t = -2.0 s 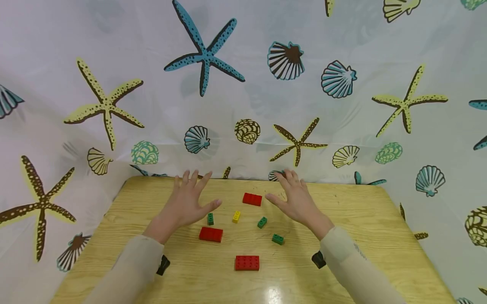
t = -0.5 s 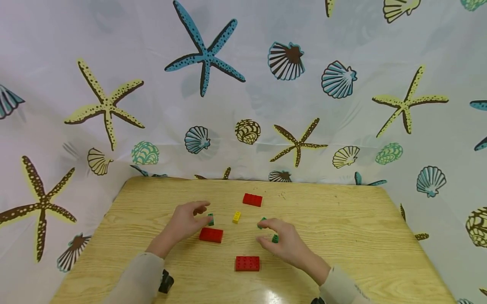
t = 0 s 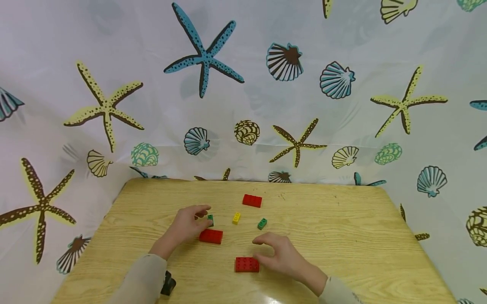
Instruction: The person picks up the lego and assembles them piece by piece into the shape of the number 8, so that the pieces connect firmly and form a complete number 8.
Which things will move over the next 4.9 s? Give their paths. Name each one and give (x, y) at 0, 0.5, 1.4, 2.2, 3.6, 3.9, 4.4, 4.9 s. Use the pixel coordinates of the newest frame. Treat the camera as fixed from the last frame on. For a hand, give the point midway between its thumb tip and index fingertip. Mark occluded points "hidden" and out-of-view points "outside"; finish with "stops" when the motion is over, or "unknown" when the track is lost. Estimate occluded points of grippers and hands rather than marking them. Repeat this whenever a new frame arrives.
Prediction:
small green lego brick: (211, 220) (211, 220) (211, 219) (210, 217) (231, 239) (235, 249) (238, 257) (238, 261)
left hand: (202, 208) (202, 209) (203, 212) (204, 210) (223, 232) (226, 239) (230, 247) (230, 251)
right hand: (240, 238) (239, 246) (240, 251) stops

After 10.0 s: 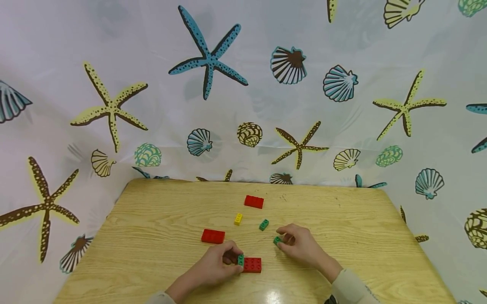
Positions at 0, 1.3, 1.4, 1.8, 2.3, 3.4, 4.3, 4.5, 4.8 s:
small green lego brick: (278, 241) (277, 243) (277, 243) (277, 244) (275, 246) (263, 256) (260, 259) stops
right hand: (261, 229) (261, 233) (261, 233) (259, 235) (257, 238) (247, 247) (244, 251) stops

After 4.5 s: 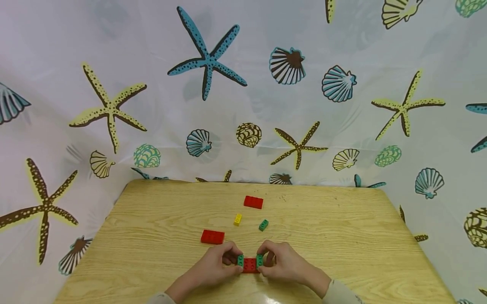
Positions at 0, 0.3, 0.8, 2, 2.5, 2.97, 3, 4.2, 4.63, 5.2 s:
left hand: (231, 251) (231, 251) (231, 251) (231, 249) (223, 239) (211, 235) (210, 235) (198, 226) stops

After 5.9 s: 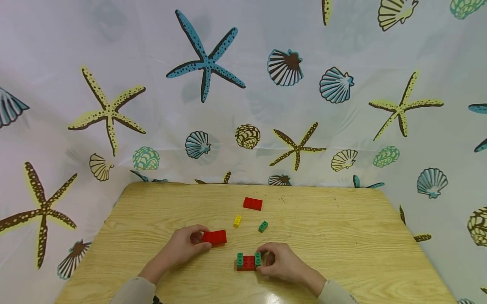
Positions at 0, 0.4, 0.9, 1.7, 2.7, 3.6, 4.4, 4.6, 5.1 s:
flat red lego plate: (215, 237) (219, 236) (227, 239) (237, 243) (245, 251) (250, 253) stops
left hand: (202, 229) (205, 227) (213, 229) (223, 235) (230, 241) (234, 243) stops

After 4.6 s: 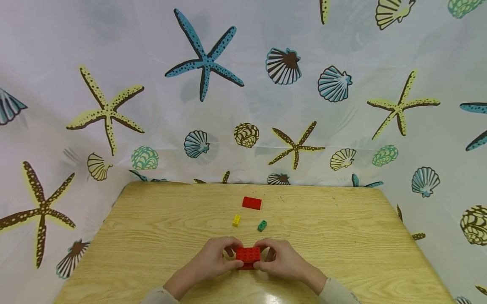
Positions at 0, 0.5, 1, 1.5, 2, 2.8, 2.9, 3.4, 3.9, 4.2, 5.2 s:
left hand: (233, 245) (233, 245) (232, 246) (231, 246) (231, 247) (232, 245) (232, 245) (231, 236) (223, 217) (224, 211) (224, 210)

